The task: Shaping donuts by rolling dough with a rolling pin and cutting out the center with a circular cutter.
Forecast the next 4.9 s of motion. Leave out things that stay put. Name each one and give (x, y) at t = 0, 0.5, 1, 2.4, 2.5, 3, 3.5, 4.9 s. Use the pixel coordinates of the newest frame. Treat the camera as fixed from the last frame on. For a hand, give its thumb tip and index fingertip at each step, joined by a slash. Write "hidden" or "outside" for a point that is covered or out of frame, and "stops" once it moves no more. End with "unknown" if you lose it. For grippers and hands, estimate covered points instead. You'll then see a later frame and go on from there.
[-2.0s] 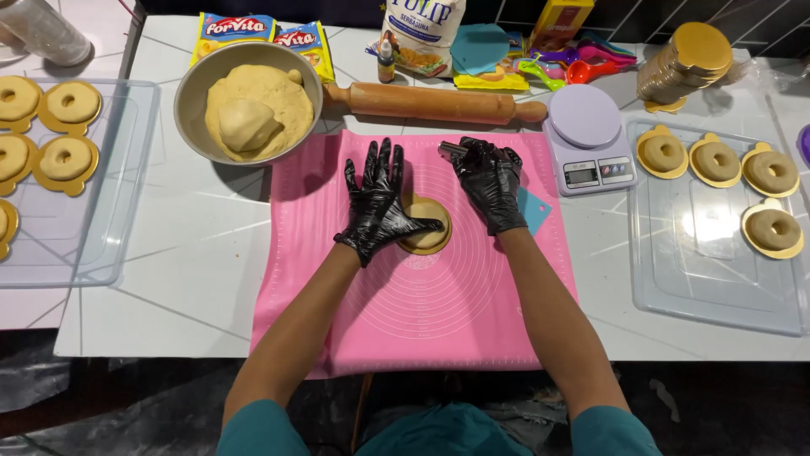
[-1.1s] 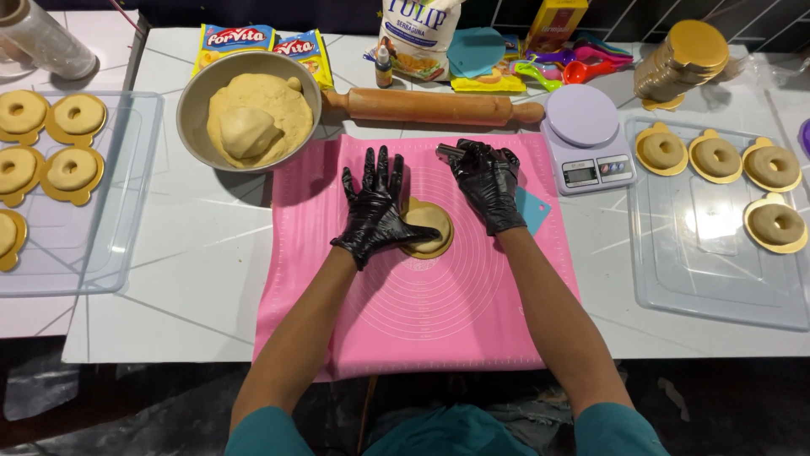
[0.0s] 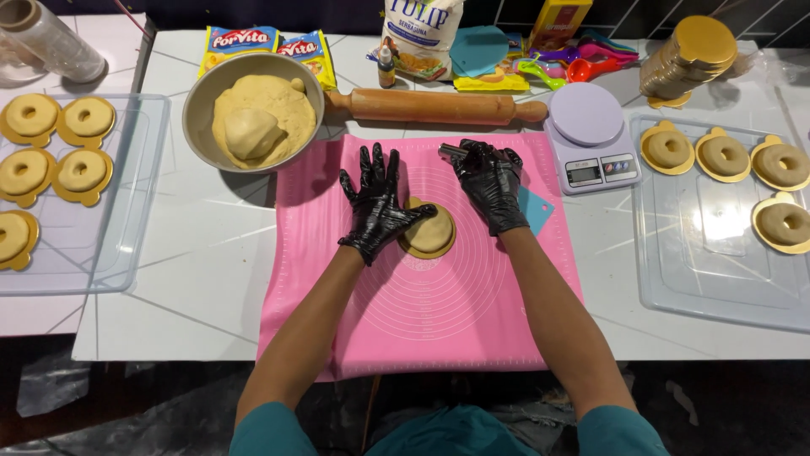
small metal circular cutter: (451, 152) (432, 202) (433, 217) (425, 222) (427, 224) (432, 167) (417, 164) (443, 162)
small dough plug: hidden hidden hidden hidden hidden (416, 170) (395, 165) hidden
left hand: (436, 211)/(392, 150) (386, 161)/(375, 142) (391, 162)/(376, 147) (418, 198)/(401, 160) (418, 196)/(401, 160) (419, 195)/(401, 160) (409, 170)/(395, 148) (257, 127)/(187, 123)
right hand: (456, 157)/(463, 149) (435, 199)/(436, 187) (434, 223)/(446, 227) (403, 210)/(408, 173) (414, 231)/(422, 198) (442, 160)/(432, 156) (428, 174)/(433, 159) (433, 163)/(435, 162)

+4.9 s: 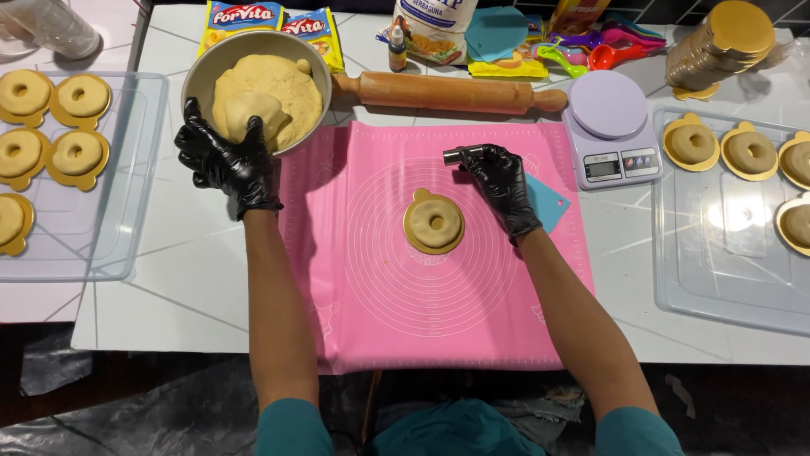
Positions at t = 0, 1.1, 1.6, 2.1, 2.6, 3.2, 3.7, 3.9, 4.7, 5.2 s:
dough donut on gold board: (434, 223) (434, 223) (442, 230) (436, 197) (671, 181) (763, 214) (753, 213) (750, 212) stops
small metal circular cutter: (456, 156) (446, 125) stops
left hand: (260, 114)/(186, 108) (404, 195)/(397, 159) (409, 226)/(404, 177) (428, 240)/(401, 184) (429, 244)/(406, 182) (438, 245)/(410, 184) (439, 244)/(413, 183) (438, 244)/(413, 183) (430, 244)/(410, 181) (431, 247)/(411, 182)
right hand: (445, 158)/(448, 156) (434, 163)/(436, 159) (419, 185)/(433, 180) (453, 198)/(448, 167) (701, 195)/(704, 172) (794, 230)/(800, 220) (767, 235)/(790, 225) (758, 232)/(781, 226) (769, 231)/(775, 231) (779, 234)/(782, 233)

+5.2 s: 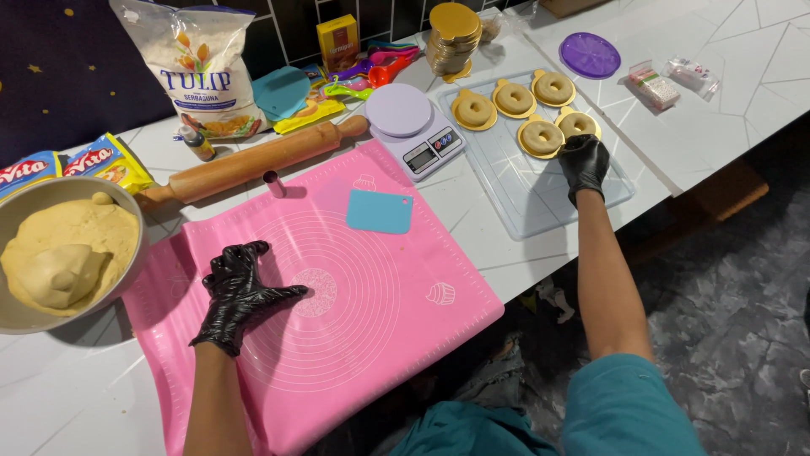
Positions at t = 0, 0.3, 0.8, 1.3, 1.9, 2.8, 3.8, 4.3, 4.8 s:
large dough lump: (62, 275) (62, 275) (62, 275) (62, 275) (62, 275) (69, 251) outside (102, 248) (226, 254)
left hand: (309, 295)/(265, 248) (308, 293)/(264, 248) (309, 294)/(265, 248) (309, 296)/(265, 248) (310, 294)/(266, 248) (125, 217)/(31, 209) outside (6, 220)/(56, 206) (204, 230)/(226, 240)
right hand: (565, 145)/(567, 142) (555, 151)/(565, 142) (522, 135)/(564, 119) (532, 114)/(570, 117) (523, 119)/(567, 110) (316, 248)/(317, 234) (325, 237)/(321, 229) (325, 239)/(325, 226) (318, 235)/(314, 216)

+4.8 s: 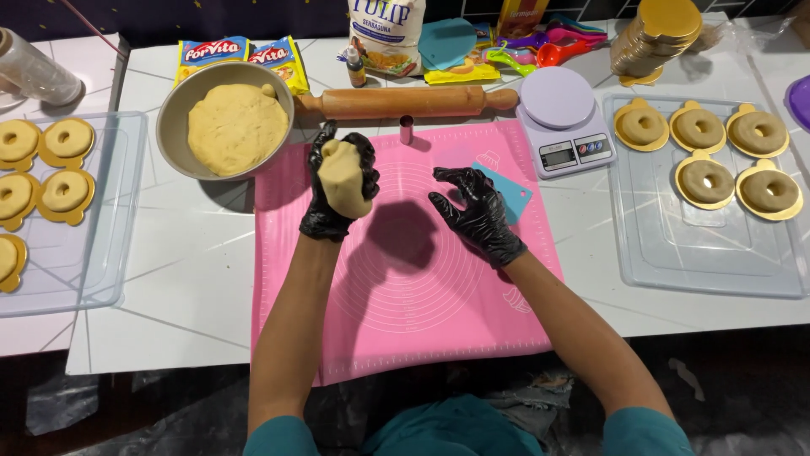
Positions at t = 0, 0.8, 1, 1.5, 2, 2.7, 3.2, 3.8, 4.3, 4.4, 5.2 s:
large dough lump: (343, 177) (448, 203) (448, 202) (456, 215) (453, 220) (414, 193) (419, 202) (410, 205) stops
blue dough scraper: (505, 193) (505, 193) (505, 193) (505, 193) (505, 193) (484, 188) (493, 198) (420, 196) (409, 181) stops
left hand: (336, 149)/(349, 165) (436, 176)/(435, 160) (440, 175)/(430, 160) (437, 182)/(425, 160) (462, 198)/(474, 191) (435, 197)/(402, 147) (443, 215)/(426, 156) (417, 228)/(406, 179) (416, 234)/(406, 187) stops
right hand: (430, 193)/(435, 174) (433, 187)/(437, 164) (458, 183)/(439, 173) (459, 179)/(437, 157) (491, 165)/(455, 151) (481, 202)/(501, 163) (482, 203)/(502, 174) (424, 204)/(430, 170) (415, 196)/(420, 165) (402, 193)/(413, 160) (404, 181)/(419, 147)

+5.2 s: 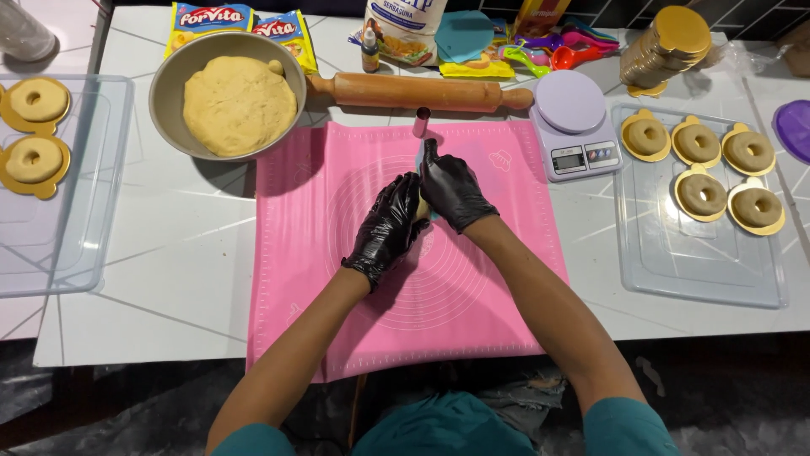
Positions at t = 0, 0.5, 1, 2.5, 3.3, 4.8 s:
large dough lump: (419, 206) (419, 207) (414, 198) (219, 119) stops
small dough portion: hidden hidden (434, 193) (434, 193) (412, 200) (416, 209)
blue dough scraper: (423, 180) (419, 175) (456, 188) (497, 168) (517, 154) (517, 154)
wooden rolling pin: (419, 92) (419, 92) (419, 92) (419, 92) (419, 92) (433, 185)
left hand: (428, 226)/(419, 180) (426, 223)/(415, 184) (412, 220)/(406, 184) (357, 150)/(370, 126) (379, 164)/(365, 140) (379, 154)/(343, 114)
right hand: (418, 176)/(434, 142) (419, 179)/(429, 157) (457, 165)/(473, 145) (498, 150)/(505, 130) (413, 197)/(415, 168) (464, 201)/(468, 164)

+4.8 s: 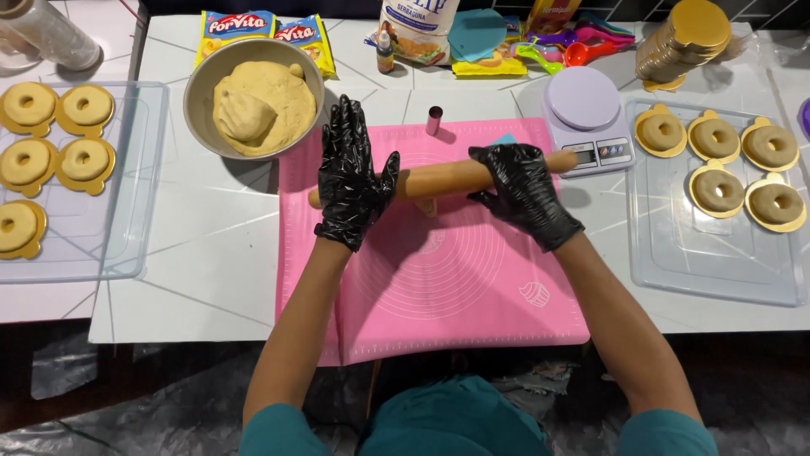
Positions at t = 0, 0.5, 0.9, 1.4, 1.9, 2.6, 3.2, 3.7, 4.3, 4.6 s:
wooden rolling pin: (443, 179) (443, 200) (443, 182) (448, 204) (442, 178) (439, 165) (446, 198) (442, 179) stops
left hand: (392, 149)/(358, 110) (402, 188)/(378, 149) (401, 144)/(374, 108) (409, 213)/(381, 176) (397, 141)/(370, 104) (393, 113)/(362, 85) (411, 201)/(379, 163) (399, 147)/(370, 114) (400, 126)/(363, 93) (400, 139)/(369, 108)
right hand: (472, 194)/(477, 158) (467, 210)/(478, 165) (464, 167)/(486, 134) (467, 221)/(486, 175) (463, 168)/(481, 130) (451, 127)/(483, 95) (460, 218)/(476, 175) (455, 168)/(476, 130) (453, 135)/(481, 102) (452, 152)/(476, 118)

